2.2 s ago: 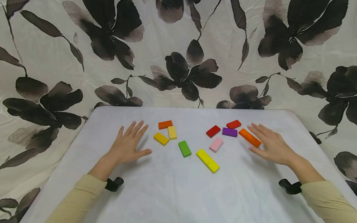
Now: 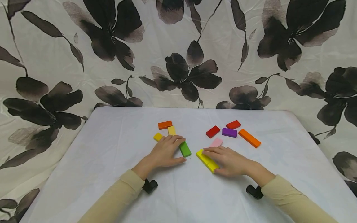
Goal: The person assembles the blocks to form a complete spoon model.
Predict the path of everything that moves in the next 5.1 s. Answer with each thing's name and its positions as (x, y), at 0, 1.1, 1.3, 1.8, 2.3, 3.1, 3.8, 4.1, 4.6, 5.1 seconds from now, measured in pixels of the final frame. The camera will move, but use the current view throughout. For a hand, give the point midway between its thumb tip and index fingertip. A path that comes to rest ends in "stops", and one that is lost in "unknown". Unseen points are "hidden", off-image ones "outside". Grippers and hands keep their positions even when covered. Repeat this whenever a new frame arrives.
long yellow block: (207, 161) (206, 162) (206, 162) (206, 162) (203, 165) (198, 165) stops
right hand: (200, 161) (197, 162) (197, 161) (196, 161) (193, 163) (187, 165) (188, 165) stops

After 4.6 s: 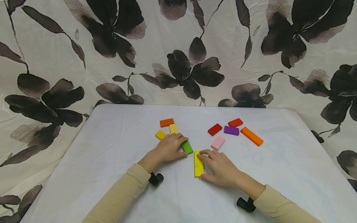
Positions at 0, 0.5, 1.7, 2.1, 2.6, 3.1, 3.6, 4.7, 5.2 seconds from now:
green block: (187, 147) (186, 146) (186, 146) (186, 146) (188, 144) (194, 145) (197, 147) stops

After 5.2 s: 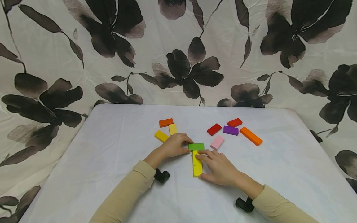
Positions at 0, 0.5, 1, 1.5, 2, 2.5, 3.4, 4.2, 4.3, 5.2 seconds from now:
pink block: (218, 142) (218, 142) (218, 142) (218, 142) (218, 142) (217, 142) (217, 142) (214, 151) (214, 153) (204, 174)
right hand: (189, 165) (189, 165) (192, 161) (202, 147) (210, 142) (210, 142) (209, 143) (207, 151) (206, 153) (196, 173)

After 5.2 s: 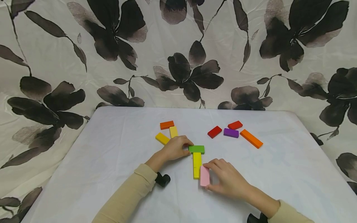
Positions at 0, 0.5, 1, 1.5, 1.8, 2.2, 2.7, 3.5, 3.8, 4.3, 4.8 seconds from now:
pink block: (205, 176) (202, 184) (200, 189) stops
right hand: (197, 175) (194, 182) (191, 188) (191, 187) (190, 187) (190, 187) (189, 189) (191, 182) (196, 169) (201, 153) (205, 141)

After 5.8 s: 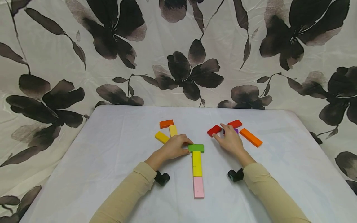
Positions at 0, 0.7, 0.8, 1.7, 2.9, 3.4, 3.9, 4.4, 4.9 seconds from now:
red block: (214, 130) (214, 130) (214, 130) (214, 130) (212, 143) (212, 153) (210, 164) (207, 175) (203, 194)
left hand: (184, 148) (184, 148) (184, 148) (184, 148) (183, 149) (186, 156) (190, 162) stops
right hand: (209, 129) (206, 130) (206, 130) (206, 130) (204, 143) (203, 153) (203, 164) (198, 175) (195, 192)

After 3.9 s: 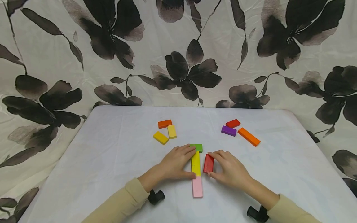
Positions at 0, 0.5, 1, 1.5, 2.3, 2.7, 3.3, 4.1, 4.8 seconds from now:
red block: (209, 164) (205, 175) (202, 193) (200, 203) (197, 209) stops
right hand: (201, 163) (197, 175) (193, 192) (190, 201) (187, 206) (186, 207) unknown

